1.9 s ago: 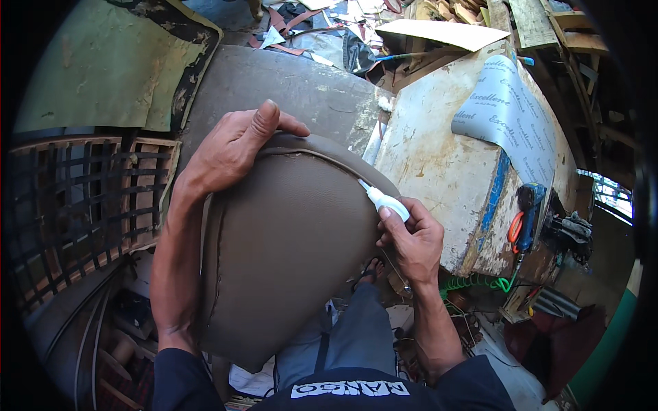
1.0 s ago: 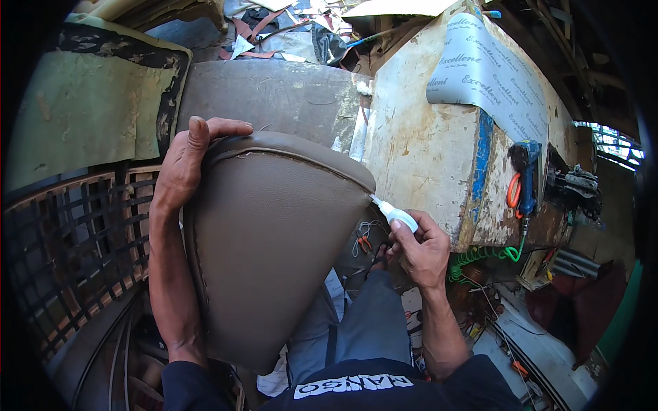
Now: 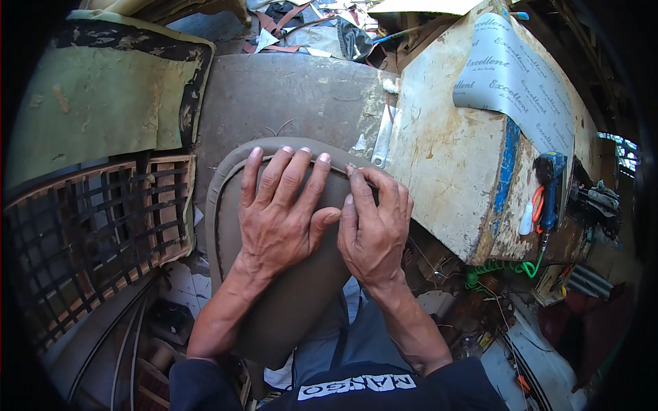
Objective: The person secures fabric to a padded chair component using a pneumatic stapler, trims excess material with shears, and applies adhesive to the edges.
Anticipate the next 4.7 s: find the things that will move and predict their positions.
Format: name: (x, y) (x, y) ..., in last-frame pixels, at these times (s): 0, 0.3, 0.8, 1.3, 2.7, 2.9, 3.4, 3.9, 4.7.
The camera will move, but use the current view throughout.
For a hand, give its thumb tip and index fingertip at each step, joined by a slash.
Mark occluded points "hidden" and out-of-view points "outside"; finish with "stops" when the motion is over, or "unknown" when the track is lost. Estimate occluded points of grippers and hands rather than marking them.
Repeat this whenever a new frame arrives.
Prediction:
brown padded upholstered chair: (293, 252) (292, 249) (292, 253) (299, 260) (299, 256) (298, 260) (311, 264) (293, 260) (296, 263)
left hand: (340, 207)/(320, 160) (339, 204)/(319, 168) (342, 203)/(322, 178) (344, 205)/(330, 178) (378, 219)/(381, 197) (371, 215)/(376, 195) (274, 173)/(283, 151) (262, 192)/(269, 169) (261, 221)/(255, 189)
right hand: (351, 204)/(354, 169) (347, 205)/(346, 172) (348, 208)/(342, 181) (345, 213)/(346, 182) (382, 227)/(391, 207) (411, 210)/(406, 190) (395, 148)/(400, 147) (288, 122)/(303, 140) (270, 152)/(285, 142)

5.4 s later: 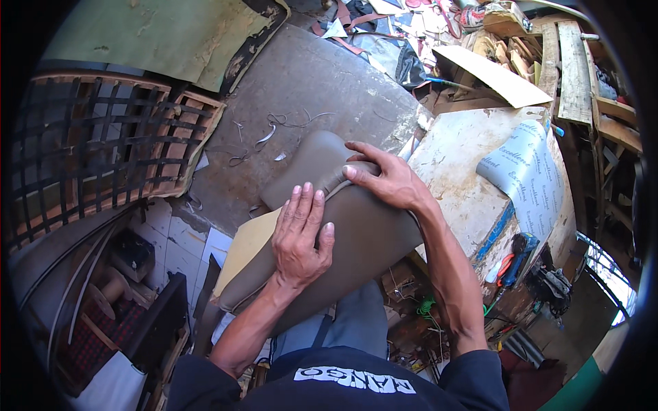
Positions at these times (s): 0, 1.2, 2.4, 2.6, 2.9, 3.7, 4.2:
brown padded upholstered chair: (341, 252) (330, 246) (345, 251) (348, 252) (370, 269) (372, 261) (370, 277)
left hand: (324, 224)/(319, 191) (337, 234)/(329, 213) (349, 237)/(345, 218) (342, 236)/(338, 217) (342, 257)/(338, 234) (345, 273)/(315, 247) (346, 278)/(353, 254)
right hand: (347, 172)/(354, 146) (293, 122)/(327, 67) (411, 140)/(430, 127) (450, 189)/(461, 174) (402, 274)/(408, 265) (396, 264)/(399, 251) (408, 272)/(417, 260)

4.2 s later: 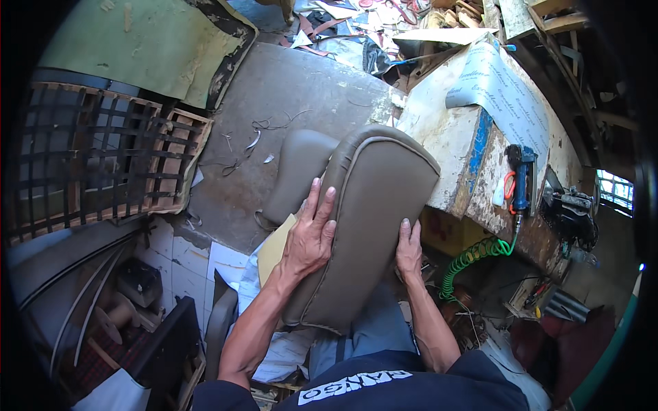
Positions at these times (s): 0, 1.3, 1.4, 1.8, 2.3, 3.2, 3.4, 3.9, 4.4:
brown padded upholstered chair: (362, 226) (367, 220) (360, 219) (361, 219) (361, 219) (361, 219) (356, 221) (351, 230) (364, 246)
left hand: (331, 220)/(330, 185) (336, 236)/(344, 206) (351, 255)/(358, 232) (363, 240)/(365, 242) (323, 213)/(297, 189) (346, 252)/(342, 228) (349, 252)/(344, 226) (336, 249)/(329, 233) (283, 279)/(314, 299)
right hand: (406, 219)/(415, 211) (396, 223)/(405, 214) (394, 223)/(403, 214) (395, 221)/(405, 211) (397, 221)/(407, 210) (345, 215)/(363, 205) (347, 215)/(366, 203) (371, 204)/(373, 203) (421, 255)/(414, 252)

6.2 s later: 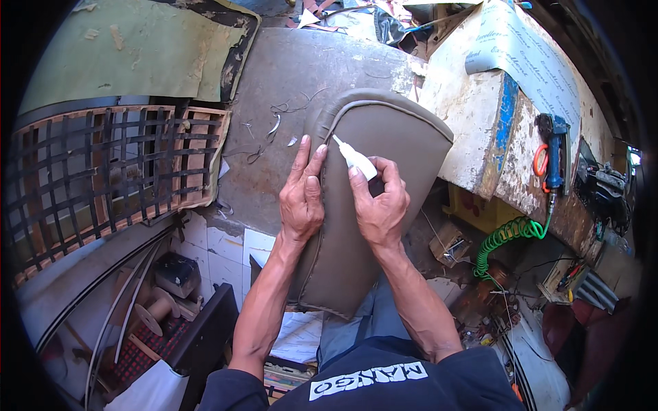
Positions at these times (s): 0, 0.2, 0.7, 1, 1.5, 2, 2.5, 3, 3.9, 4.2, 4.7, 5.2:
small white glue bottle: (357, 159) (349, 156) (340, 176) (340, 186) (378, 210) (442, 208) (469, 209) (384, 225) (334, 215) (333, 239) (366, 254) (385, 244)
brown padded upholstered chair: (367, 200) (361, 197) (354, 197) (354, 197) (350, 197) (360, 200) (363, 203) (368, 202) (360, 199) (358, 199) stops
left hand: (312, 174)/(323, 148) (303, 171)/(317, 146) (301, 172)/(317, 146) (301, 172)/(315, 146) (307, 173)/(318, 143) (342, 175)/(331, 143) (357, 175)/(338, 138) (302, 205)/(297, 181) (309, 225)/(311, 200) (307, 225)/(310, 199) (315, 222)/(313, 186) (331, 219)/(319, 189)
right hand: (353, 172)/(368, 163) (348, 168)/(363, 159) (343, 186)/(357, 176) (344, 197)/(357, 188) (383, 222)/(391, 208) (447, 223)/(447, 203) (470, 220)/(466, 201) (378, 240)/(383, 219) (335, 225)/(346, 216) (332, 249)/(343, 239) (364, 266)/(371, 250) (384, 258)/(391, 243)

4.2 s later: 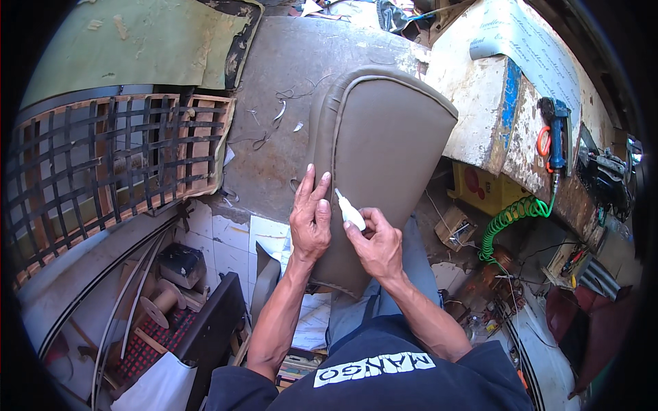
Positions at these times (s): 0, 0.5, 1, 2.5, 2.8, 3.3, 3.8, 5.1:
small white glue bottle: (351, 213) (386, 225) (406, 214) (356, 227) (375, 224) (398, 214) (412, 209) (343, 226)
brown padded upholstered chair: (375, 173) (367, 172) (372, 171) (362, 175) (365, 173) (365, 174) (365, 179) (366, 180)
left hand: (324, 200)/(326, 175) (333, 197)/(330, 161) (348, 194)/(335, 165) (332, 222)/(320, 186) (343, 224)/(334, 186) (337, 220)/(333, 188) (336, 207)/(332, 174) (314, 213)/(315, 205)
right hand: (349, 225)/(358, 215) (381, 240)/(387, 225) (402, 231)/(407, 217) (354, 241)/(359, 225) (371, 237)/(377, 223) (393, 228)/(398, 213) (407, 226)/(411, 208) (341, 238)/(347, 230)

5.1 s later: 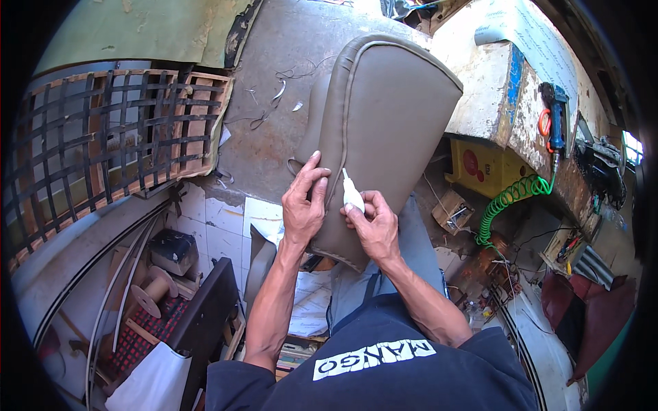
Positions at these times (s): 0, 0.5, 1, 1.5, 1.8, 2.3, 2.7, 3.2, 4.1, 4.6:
small white glue bottle: (352, 195) (345, 207) (358, 228) (381, 214) (390, 210) (395, 211) (437, 203) (543, 135) stops
brown padded upholstered chair: (380, 144) (379, 145) (375, 143) (380, 143) (380, 145) (379, 145) (382, 146) (374, 147) (368, 144) (361, 126)
left hand: (324, 180)/(325, 172) (319, 183)/(326, 171) (335, 206)/(333, 171) (343, 205)/(342, 173) (336, 195)/(342, 174) (336, 190)/(345, 175) (337, 190)/(344, 176) (325, 187)/(334, 171) (278, 213)/(283, 194) (286, 192)/(297, 176)
right hand: (350, 207)/(355, 200) (345, 219)/(350, 213) (356, 241)/(360, 232) (378, 229)/(380, 217) (386, 225)/(387, 215) (392, 224)/(393, 213) (424, 216)/(428, 194) (530, 131)/(536, 130) (401, 170)/(415, 156) (401, 128)/(417, 115)

